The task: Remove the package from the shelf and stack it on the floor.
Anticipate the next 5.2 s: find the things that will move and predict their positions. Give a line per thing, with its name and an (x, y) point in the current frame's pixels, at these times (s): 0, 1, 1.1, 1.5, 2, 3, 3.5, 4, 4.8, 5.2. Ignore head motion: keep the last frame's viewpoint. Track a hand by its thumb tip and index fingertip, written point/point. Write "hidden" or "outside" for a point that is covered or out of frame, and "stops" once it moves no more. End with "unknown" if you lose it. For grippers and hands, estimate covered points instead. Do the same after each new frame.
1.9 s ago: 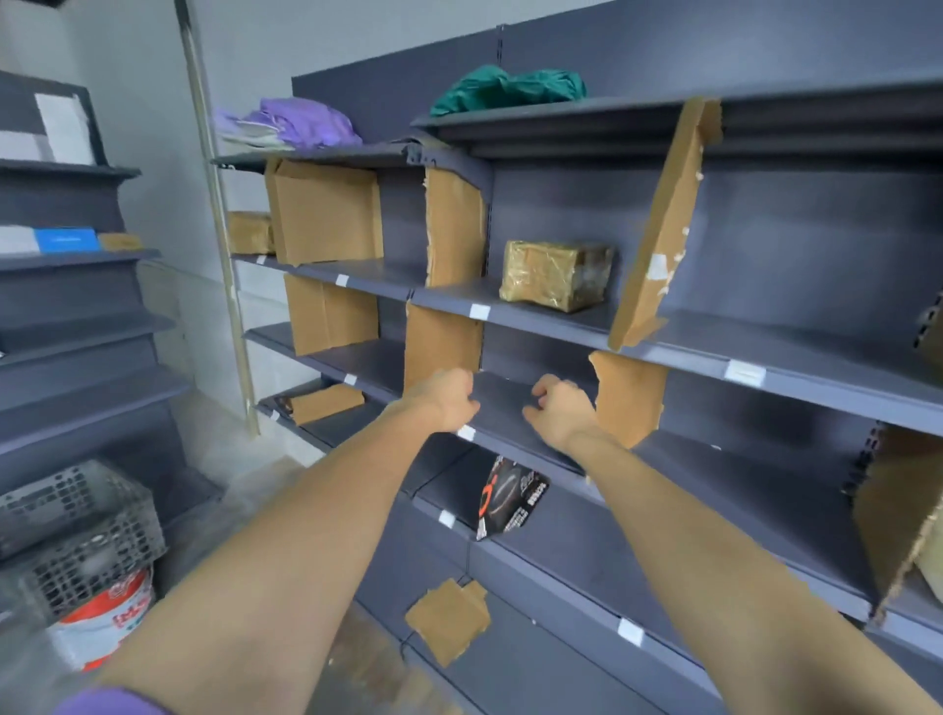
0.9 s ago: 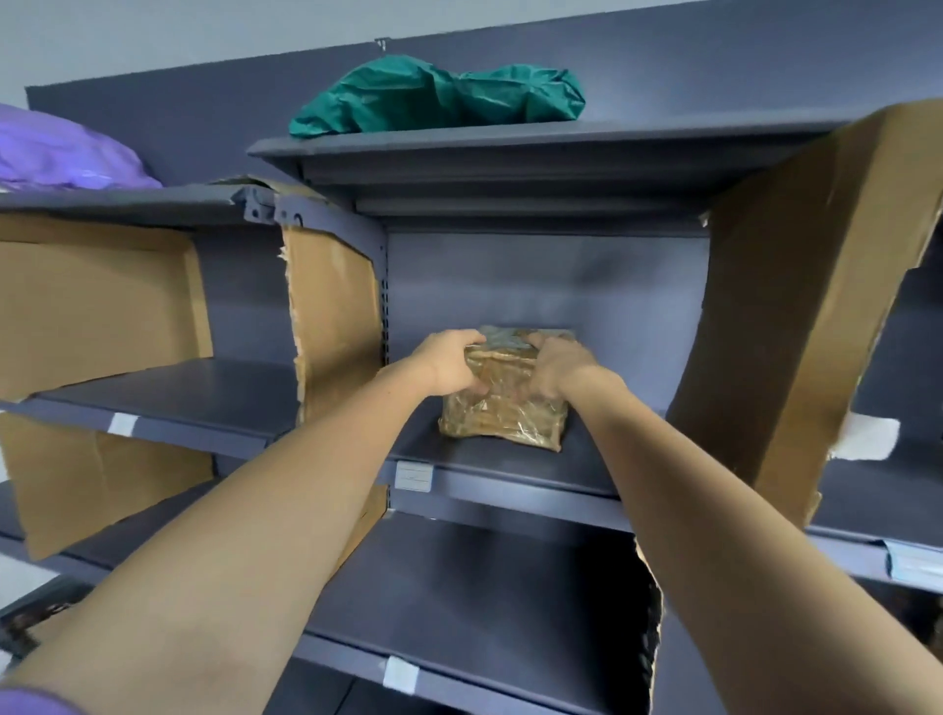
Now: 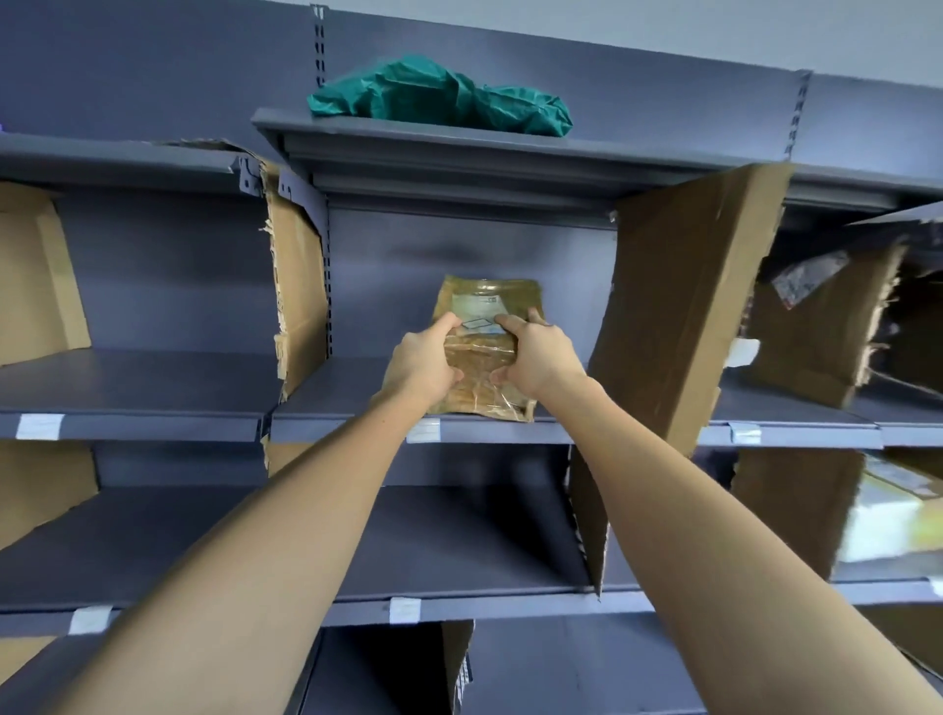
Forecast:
brown clear-taped cardboard package with pale label: (485, 348) outside outside outside outside outside outside outside outside outside
left hand: (451, 373)/(461, 325) outside/(694, 642) outside outside outside outside outside outside outside outside
right hand: (496, 377)/(498, 313) outside/(791, 679) outside outside outside outside outside outside outside outside

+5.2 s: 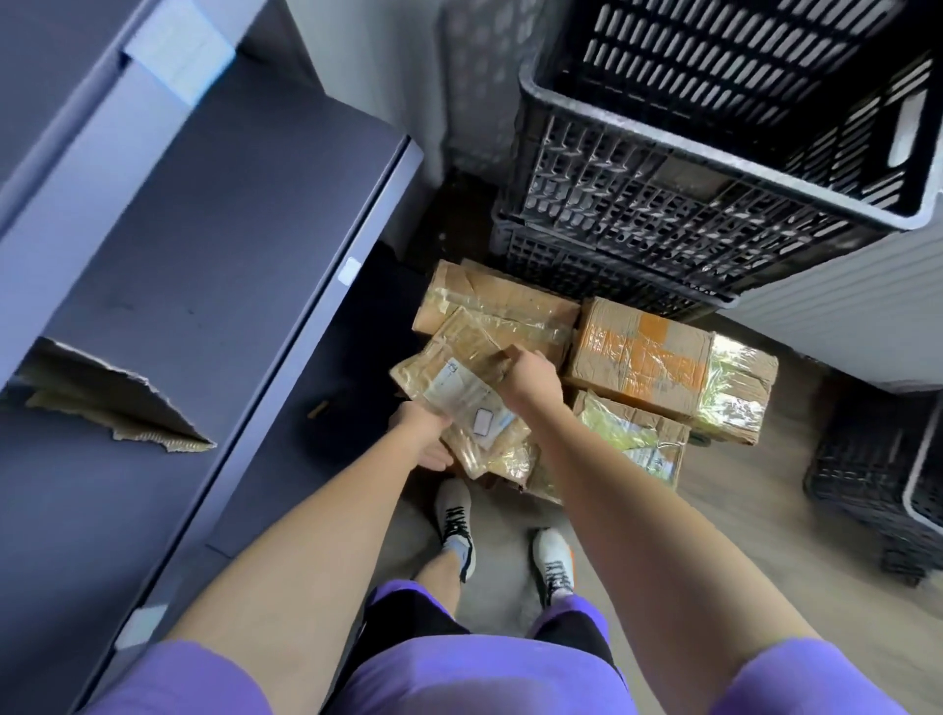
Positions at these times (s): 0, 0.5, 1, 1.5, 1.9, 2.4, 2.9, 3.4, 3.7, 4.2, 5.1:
brown clear-taped cardboard package with pale label: (464, 392) (486, 406) (496, 413) stops
left hand: (454, 420)/(438, 439) (485, 440)/(473, 430) (488, 449)/(472, 445) (429, 482)/(413, 478) outside outside unknown
right hand: (514, 377)/(503, 352) (539, 378)/(515, 352) (546, 387)/(523, 350) (504, 428)/(476, 398) (286, 640)/(266, 587) outside unknown

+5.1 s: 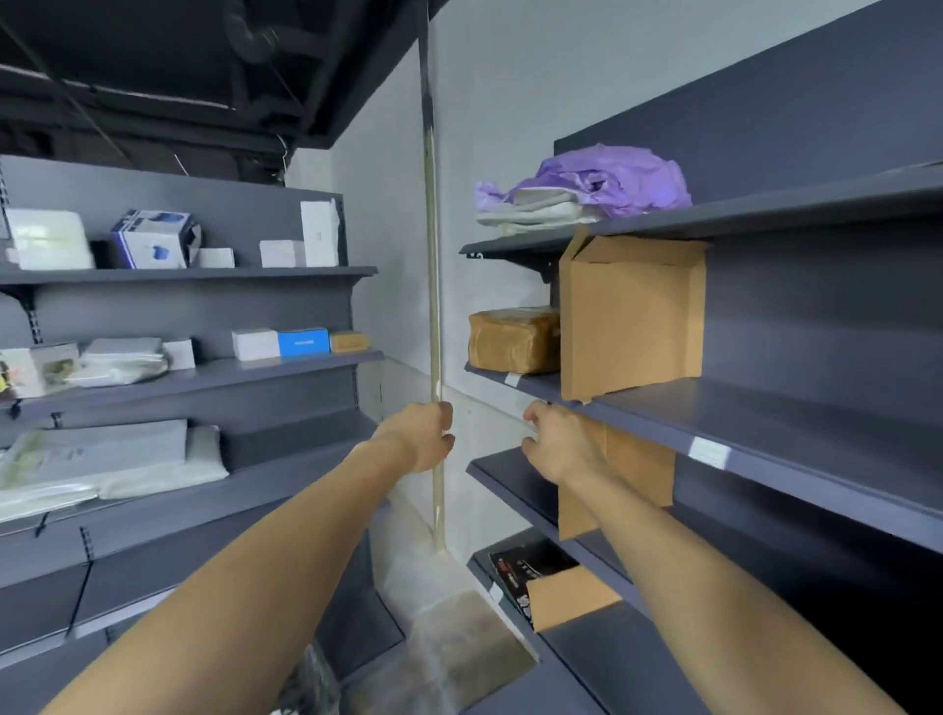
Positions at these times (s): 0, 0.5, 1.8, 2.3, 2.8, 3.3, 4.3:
long cardboard package with orange and green tape: (514, 339) (494, 333) (472, 343) (418, 452) outside hidden hidden
left hand: (447, 435)/(444, 425) (455, 347)/(460, 335) (461, 317)/(448, 327) (395, 460)/(405, 436) outside unknown
right hand: (529, 435)/(527, 413) (510, 348)/(522, 340) (464, 346)/(504, 338) (422, 439)/(477, 458) outside unknown

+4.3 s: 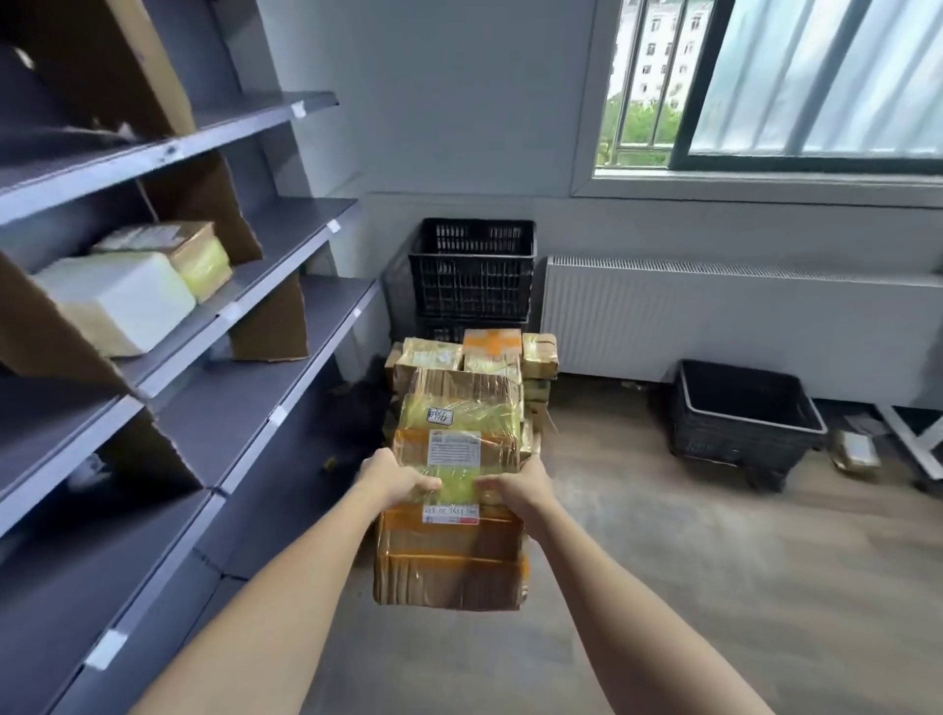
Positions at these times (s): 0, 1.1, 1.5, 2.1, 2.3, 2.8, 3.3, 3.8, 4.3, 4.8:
long cardboard package with orange and green tape: (454, 486) (484, 297) (454, 287) (423, 309) (417, 319) (427, 340) (428, 331) stops
left hand: (445, 481)/(402, 468) (477, 278)/(455, 292) (453, 272)/(438, 284) (426, 295)/(420, 307) (420, 308)/(410, 320) (430, 331)/(414, 340) (436, 322)/(432, 324) (453, 289)/(446, 289) (462, 281)/(455, 282) (500, 280)/(496, 281)
right hand: (466, 481)/(502, 469) (488, 276)/(506, 274) (459, 264)/(466, 259) (432, 284)/(428, 282) (429, 297)/(424, 294) (433, 319)/(428, 317) (443, 311)/(433, 312) (460, 292)/(445, 292) (469, 277)/(451, 272) (516, 278)/(500, 273)

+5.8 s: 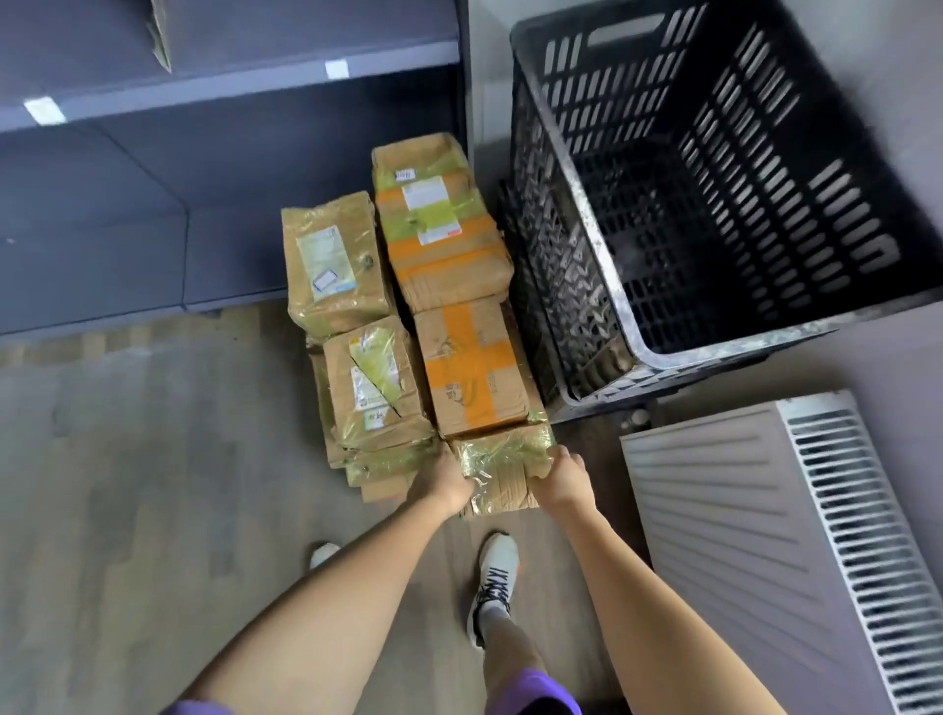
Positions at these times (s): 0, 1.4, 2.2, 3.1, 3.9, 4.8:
small cardboard package with shiny yellowish tape: (502, 467) (415, 435) (376, 373) (379, 363) (356, 377) (356, 377)
left hand: (471, 478)/(447, 447) (313, 457)/(305, 411) (325, 360)/(300, 346) (325, 342)/(290, 328) (99, 295)/(90, 291) outside
right hand: (533, 479)/(550, 456) (405, 471)/(430, 449) (395, 345)/(404, 325) (398, 334)/(396, 312) (186, 276)/(197, 246) outside

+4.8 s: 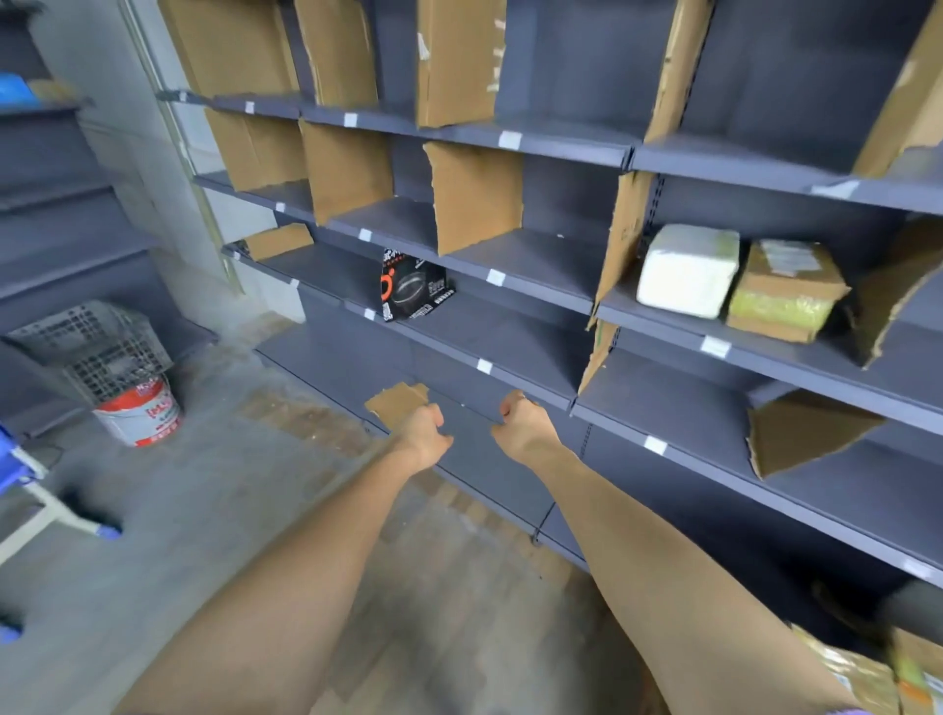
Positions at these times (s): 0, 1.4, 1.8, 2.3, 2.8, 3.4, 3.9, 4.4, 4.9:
white foam box: (688, 270) (688, 270) (688, 267) (687, 270) (677, 299) (689, 451) (823, 688) outside outside
left hand: (448, 438)/(437, 431) (640, 281)/(641, 277) (682, 245)/(656, 234) (704, 247)/(677, 259) (682, 265)/(646, 266) (668, 432)/(656, 407) (804, 679)/(795, 595) outside outside
right hand: (505, 426)/(508, 414) (689, 297)/(700, 293) (728, 251)/(749, 254) (723, 252)/(739, 259) (708, 273)/(727, 285) (697, 446)/(731, 471) outside outside outside

